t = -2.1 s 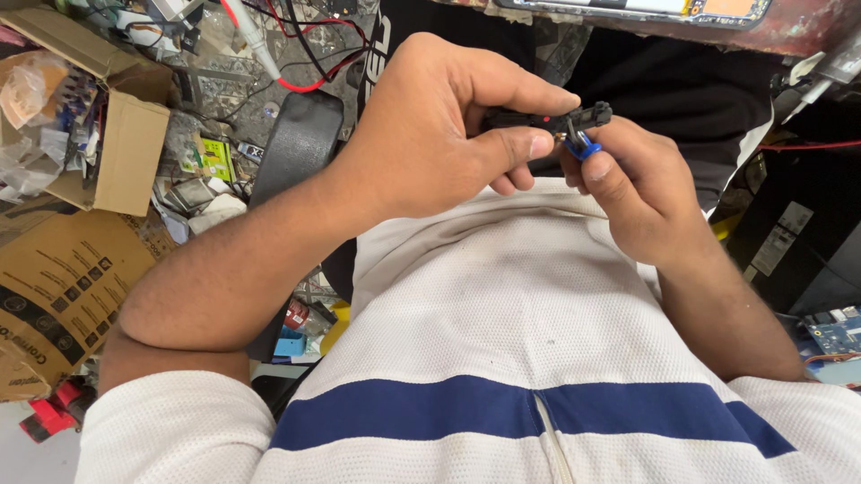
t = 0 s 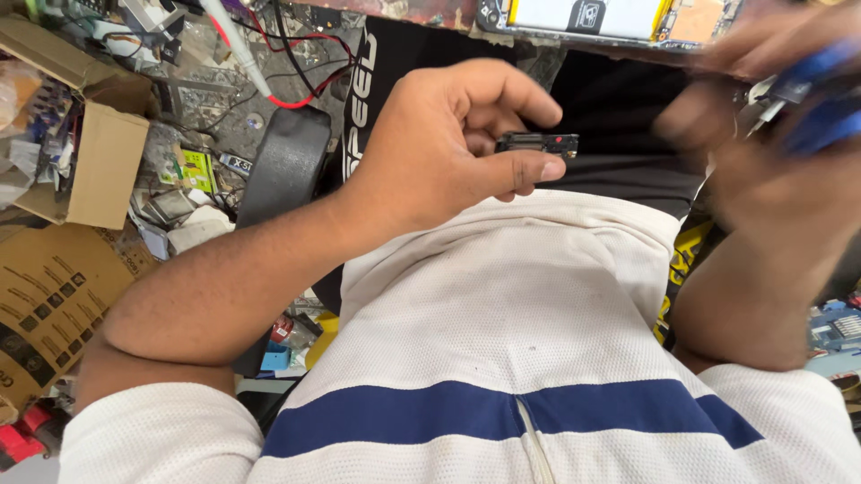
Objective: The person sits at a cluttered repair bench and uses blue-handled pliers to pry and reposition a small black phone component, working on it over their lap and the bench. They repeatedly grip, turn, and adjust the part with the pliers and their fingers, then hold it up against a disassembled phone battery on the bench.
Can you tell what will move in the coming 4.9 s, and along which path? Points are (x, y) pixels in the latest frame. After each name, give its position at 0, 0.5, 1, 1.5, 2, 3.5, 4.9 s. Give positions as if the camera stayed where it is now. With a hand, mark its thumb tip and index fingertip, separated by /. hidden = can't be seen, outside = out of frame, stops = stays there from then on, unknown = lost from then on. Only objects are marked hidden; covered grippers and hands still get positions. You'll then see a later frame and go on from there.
blue-handled cutting pliers: hidden (660, 129) (740, 109) (713, 118) (573, 172) (580, 196) (580, 185)
black phone speaker module with red dot: (545, 144) (541, 164) (619, 93) (592, 107) (539, 126) (567, 129) (569, 132)
small black and copper phone part: hidden hidden (511, 70) outside hidden hidden hidden
left hand: (554, 171)/(550, 123) (546, 192)/(556, 147) (520, 86)/(521, 50) (547, 106)/(538, 62) (542, 94)/(558, 88) (583, 105)/(589, 96) (573, 96)/(585, 93)

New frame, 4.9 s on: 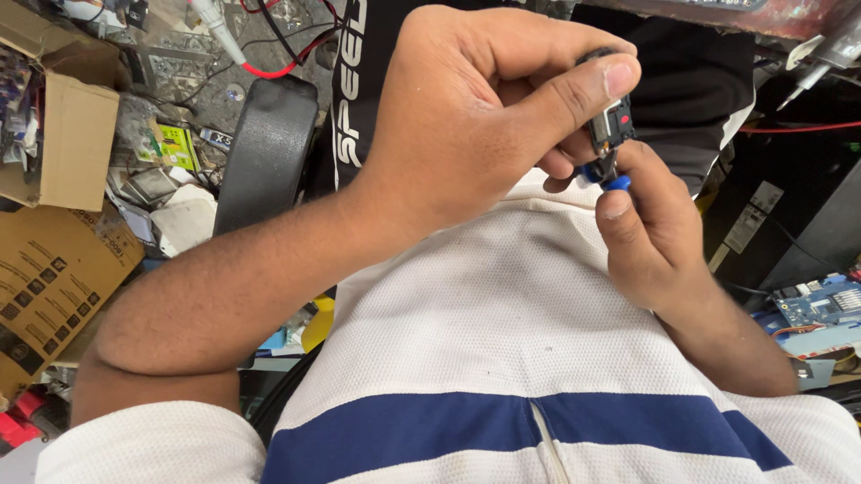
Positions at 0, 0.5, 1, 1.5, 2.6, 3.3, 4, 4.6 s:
blue-handled cutting pliers: (608, 173) (612, 178) (606, 174) (603, 191) (605, 177) (603, 177) (599, 165) (602, 167)
black phone speaker module with red dot: (609, 114) (612, 123) (608, 125) (605, 136) stops
left hand: (620, 71)/(629, 66) (629, 103)/(626, 92) (621, 119)/(620, 95) (618, 105)/(619, 102) (626, 125)/(631, 109) (624, 123)/(618, 117) (625, 110)/(625, 102) (627, 102)/(615, 103)
right hand: (611, 198)/(571, 154) (611, 197)/(582, 173) (610, 193)/(575, 169) (630, 199)/(568, 204) (599, 198)/(577, 170) (590, 189)/(577, 174) (609, 185)/(571, 176) (605, 185)/(580, 173)

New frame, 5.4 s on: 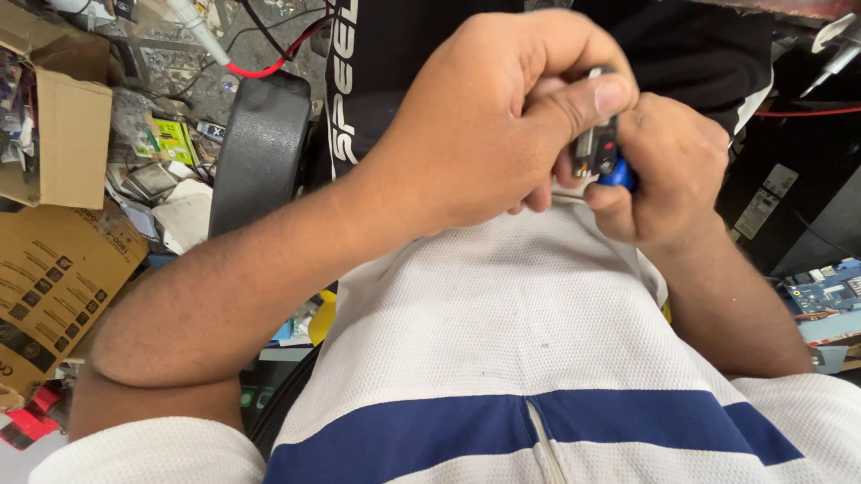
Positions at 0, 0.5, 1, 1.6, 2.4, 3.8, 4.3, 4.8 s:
blue-handled cutting pliers: (616, 172) (611, 150) (596, 154) (584, 160) (575, 159) (561, 158) (559, 149) (549, 165)
black phone speaker module with red dot: (596, 134) (616, 91) (615, 94) (606, 101) (596, 109) (577, 105) (570, 105) (561, 110)
left hand: (620, 85)/(619, 106) (627, 87)/(632, 53) (608, 95)/(631, 61) (585, 107)/(630, 70) (616, 97)/(614, 82) (597, 79)/(593, 67) (589, 71)/(585, 76) (583, 73)/(581, 77)
right hand: (585, 183)/(589, 135) (625, 177)/(571, 126) (623, 166)/(553, 152) (608, 165)/(560, 142) (604, 173)/(551, 182) (594, 162)/(533, 190) (581, 155)/(544, 182) (590, 158)/(519, 177)

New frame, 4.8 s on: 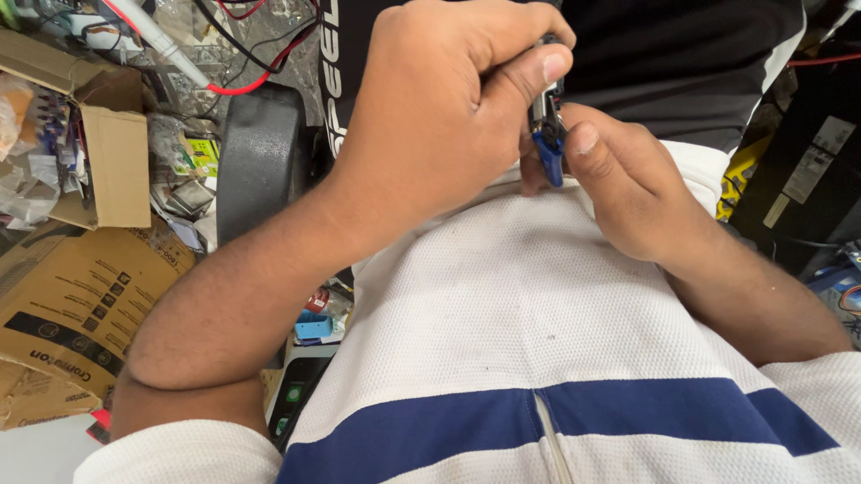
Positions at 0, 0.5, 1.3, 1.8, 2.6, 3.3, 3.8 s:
blue-handled cutting pliers: (548, 145) (540, 152) (536, 156) (541, 144) (706, 106) (742, 141) (828, 234)
black phone speaker module with red dot: (548, 87) (535, 84) (540, 97) (550, 90) (568, 103) (599, 104) (642, 158)
left hand: (567, 45)/(565, 49) (545, 39)/(557, 58) (561, 59)/(567, 50) (564, 65)/(566, 53) (582, 61)/(602, 58) (599, 64)/(620, 44) (631, 179)/(632, 130)
right hand: (585, 134)/(520, 160) (586, 128)/(511, 165) (571, 151)/(503, 171) (562, 151)/(525, 169) (589, 133)/(656, 85) (641, 130)/(694, 92) (638, 167)/(786, 165)

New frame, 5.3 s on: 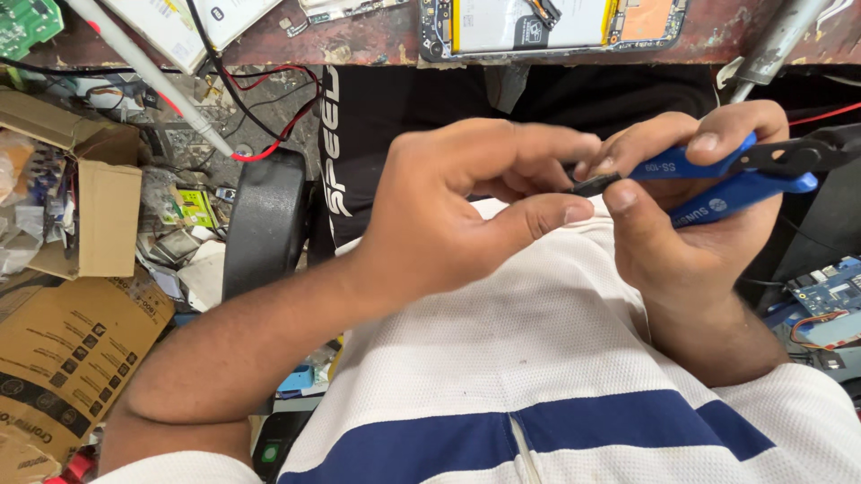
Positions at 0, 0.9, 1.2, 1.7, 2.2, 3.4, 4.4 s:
blue-handled cutting pliers: (727, 172) (636, 172) (629, 168) (618, 171) (597, 182) (746, 271) (738, 320)
black phone speaker module with red dot: (593, 183) (519, 176) (522, 179) (523, 181) (513, 182) (609, 224) hidden
left hand: (586, 222)/(585, 166) (529, 144)/(536, 124) (533, 146)/(537, 124) (533, 146)/(537, 128) (523, 146)/(517, 141) (611, 246)/(605, 203) (596, 283)/(617, 265)
right hand: (618, 184)/(705, 146) (624, 174)/(616, 104) (621, 165)/(603, 90) (630, 158)/(599, 106) (615, 155)/(601, 120) (628, 233)/(711, 224) (625, 288)/(710, 281)

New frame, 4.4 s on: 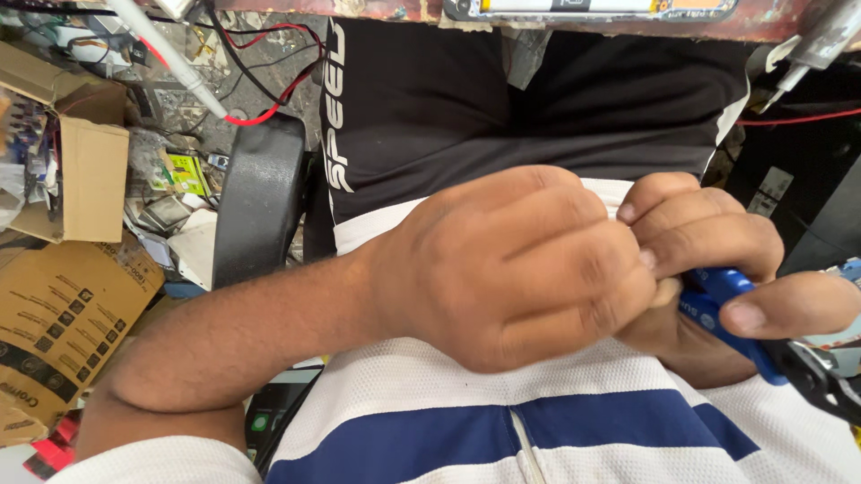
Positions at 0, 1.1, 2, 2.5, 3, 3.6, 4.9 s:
blue-handled cutting pliers: (747, 327) (711, 179) (709, 188) (656, 221) (650, 232) (656, 240) (644, 221)
black phone speaker module with red dot: hidden (598, 189) (599, 212) (577, 228) (583, 244) (603, 242) (595, 230)
left hand: (604, 282)/(629, 265) (608, 232)/(586, 176) (588, 218)/(586, 194) (567, 218)/(561, 208) (576, 225)/(568, 226) (584, 235)/(579, 235) (571, 224)/(573, 222)
right hand: (630, 286)/(721, 285) (631, 193)/(681, 161) (669, 200)/(683, 129) (590, 205)/(678, 125) (582, 214)/(664, 141) (596, 228)/(671, 160) (605, 201)/(613, 152)

